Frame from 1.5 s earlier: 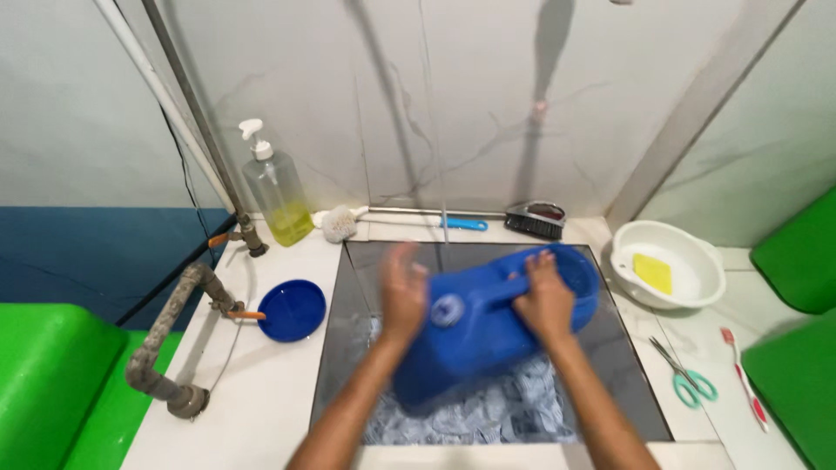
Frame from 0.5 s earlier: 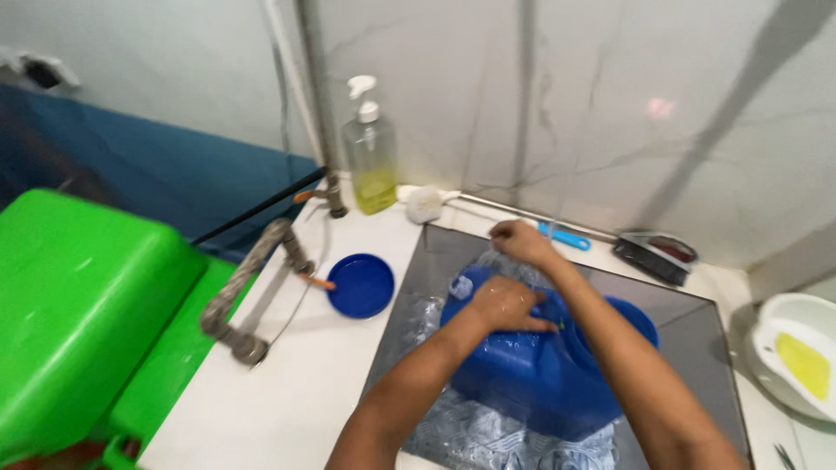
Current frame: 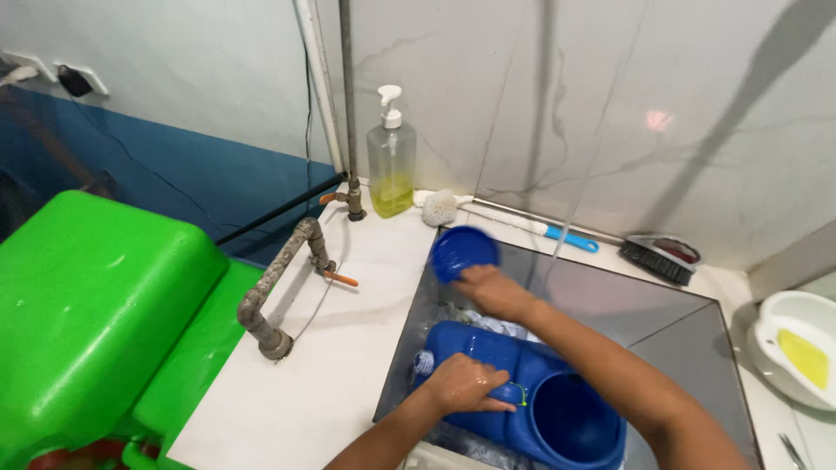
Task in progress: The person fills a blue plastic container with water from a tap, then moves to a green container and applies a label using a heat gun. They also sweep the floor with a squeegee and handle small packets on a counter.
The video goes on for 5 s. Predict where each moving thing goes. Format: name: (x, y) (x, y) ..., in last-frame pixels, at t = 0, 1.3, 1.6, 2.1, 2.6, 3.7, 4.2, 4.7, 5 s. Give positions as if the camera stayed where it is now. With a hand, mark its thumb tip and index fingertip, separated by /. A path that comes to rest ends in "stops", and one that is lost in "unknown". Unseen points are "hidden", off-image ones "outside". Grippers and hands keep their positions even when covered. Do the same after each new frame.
blue plastic water container: (516, 398) (563, 395) (575, 389) (593, 394) (598, 390) (536, 383) (528, 450) hidden hidden
large blue screw lid: (465, 255) (637, 274) (682, 333) (665, 357) (669, 373) (584, 350) (491, 284) hidden hidden
left hand: (513, 412)/(494, 383) (565, 403)/(536, 376) (588, 382)/(564, 357) (617, 387)/(596, 364) (616, 382)/(595, 350) (535, 385)/(528, 363) (442, 454)/(420, 435) unknown
right hand: (473, 297)/(456, 285) (667, 257)/(675, 241) (736, 311)/(719, 309) (653, 336)/(673, 323) (643, 336)/(671, 329) (579, 323)/(595, 310) unknown

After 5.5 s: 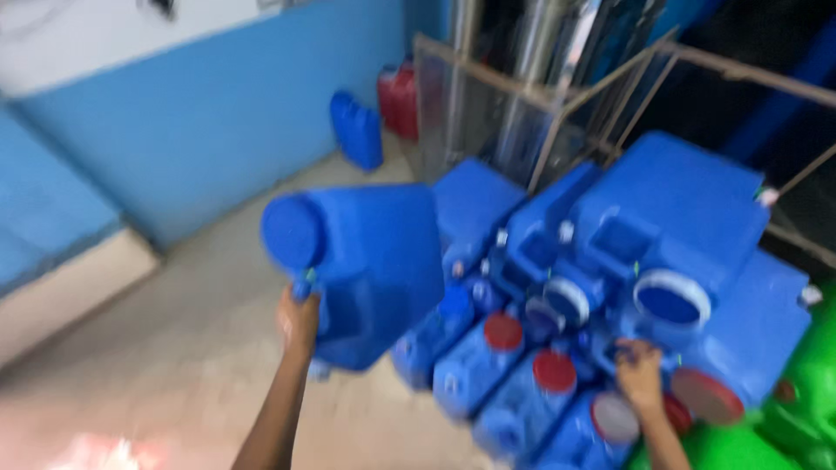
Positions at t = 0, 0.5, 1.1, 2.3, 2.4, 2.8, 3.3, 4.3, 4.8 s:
blue plastic water container: (363, 268) (442, 173) (484, 183) hidden hidden hidden hidden hidden hidden
large blue screw lid: (293, 232) (371, 183) (420, 199) hidden hidden hidden hidden hidden hidden
left hand: (319, 288)/(308, 278) (411, 196)/(405, 195) (458, 199)/(459, 205) (77, 300)/(78, 300) (18, 310)/(16, 314) outside outside outside outside
right hand: (616, 341)/(617, 326) (572, 310)/(571, 298) (547, 306)/(545, 291) (200, 286)/(188, 281) (149, 296)/(135, 291) (16, 330)/outside outside outside/(1, 349) outside

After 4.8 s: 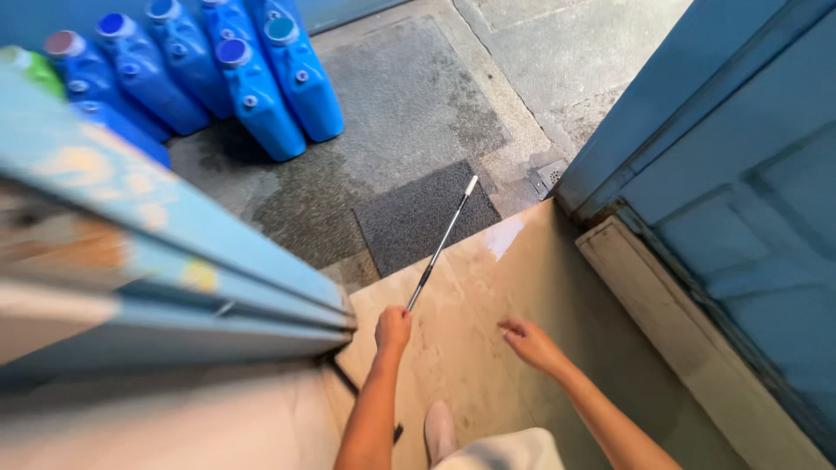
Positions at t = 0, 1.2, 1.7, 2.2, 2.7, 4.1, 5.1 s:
long-handled floor squeegee: (426, 274) (508, 292) outside outside outside outside outside
left hand: (413, 304)/(410, 305) (454, 349)/(450, 342) outside outside outside outside outside
right hand: (497, 330)/(491, 321) (667, 315)/(638, 274) outside outside outside outside outside

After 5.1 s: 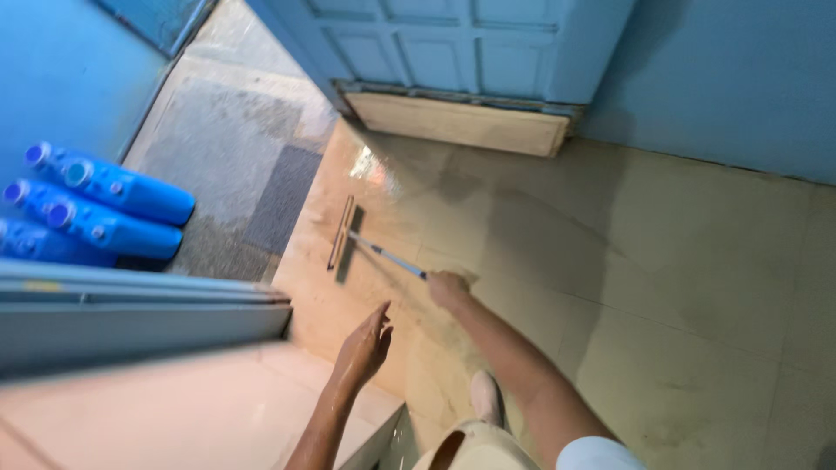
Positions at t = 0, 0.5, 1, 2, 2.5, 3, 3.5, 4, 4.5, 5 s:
long-handled floor squeegee: (380, 251) (613, 413) outside outside outside outside outside (446, 447) outside outside
left hand: (396, 326)/(392, 293) (457, 382)/(452, 349) outside outside outside outside outside outside outside (618, 454)/(607, 416)
right hand: (437, 282)/(434, 269) outside outside outside outside outside outside outside outside outside

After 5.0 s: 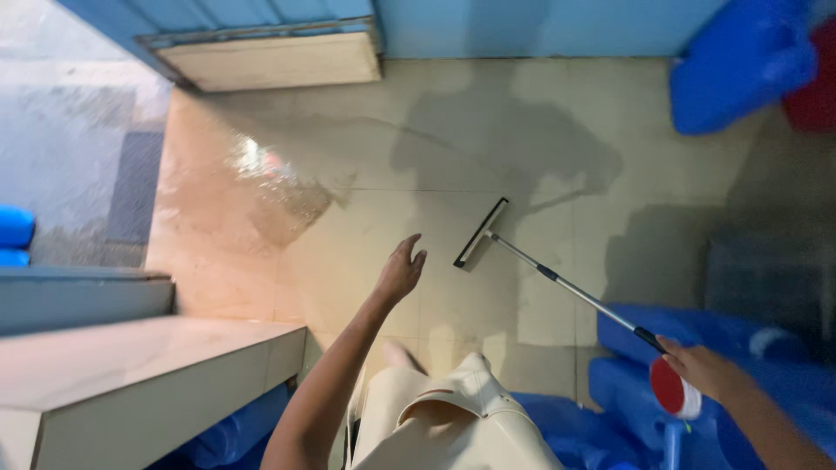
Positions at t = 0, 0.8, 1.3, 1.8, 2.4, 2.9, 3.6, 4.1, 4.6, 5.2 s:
long-handled floor squeegee: (549, 273) (242, 152) (252, 206) (102, 189) (246, 143) (92, 83) (64, 134) (172, 177) (155, 211) outside
left hand: (427, 246)/(420, 228) (236, 201)/(226, 195) (241, 233)/(232, 231) (149, 246)/(143, 247) (154, 178)/(151, 179) (111, 159)/(107, 166) (95, 196)/(94, 207) (101, 223)/(93, 230) (83, 223)/(78, 227) (38, 266)/(30, 277)
right hand: (654, 353)/(651, 330) (314, 174)/(324, 176) (327, 220)/(323, 215) (162, 197)/(167, 194) (320, 148)/(320, 139) (149, 93)/(161, 92) (132, 130)/(141, 133) (251, 142)/(240, 140) (224, 195)/(230, 199) (21, 190)/(38, 189)

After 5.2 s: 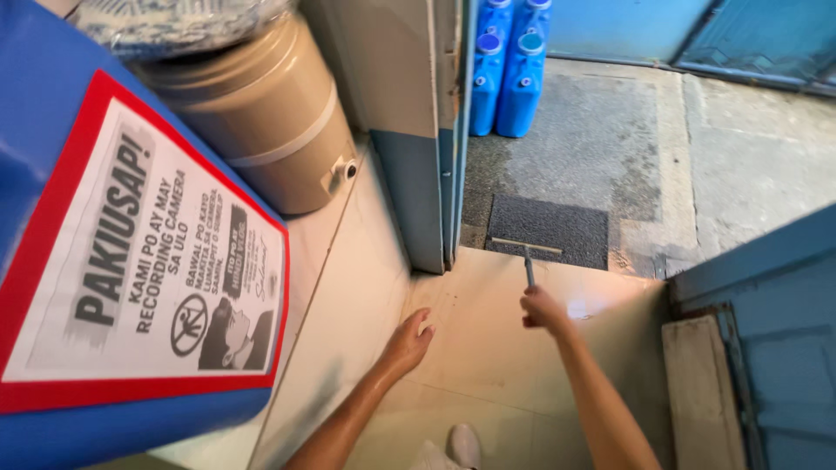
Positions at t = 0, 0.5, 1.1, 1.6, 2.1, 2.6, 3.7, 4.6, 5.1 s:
long-handled floor squeegee: (529, 268) (439, 295) (368, 214) hidden hidden hidden hidden hidden hidden
large red screw lid: hidden hidden hidden hidden outside outside outside outside (46, 245)
left hand: (438, 322)/(432, 302) (423, 304)/(416, 289) (228, 453)/(242, 449) outside outside outside outside outside outside
right hand: (524, 291)/(525, 300) (452, 232)/(464, 237) (340, 259)/(354, 264) outside outside outside outside outside (118, 210)/(123, 207)

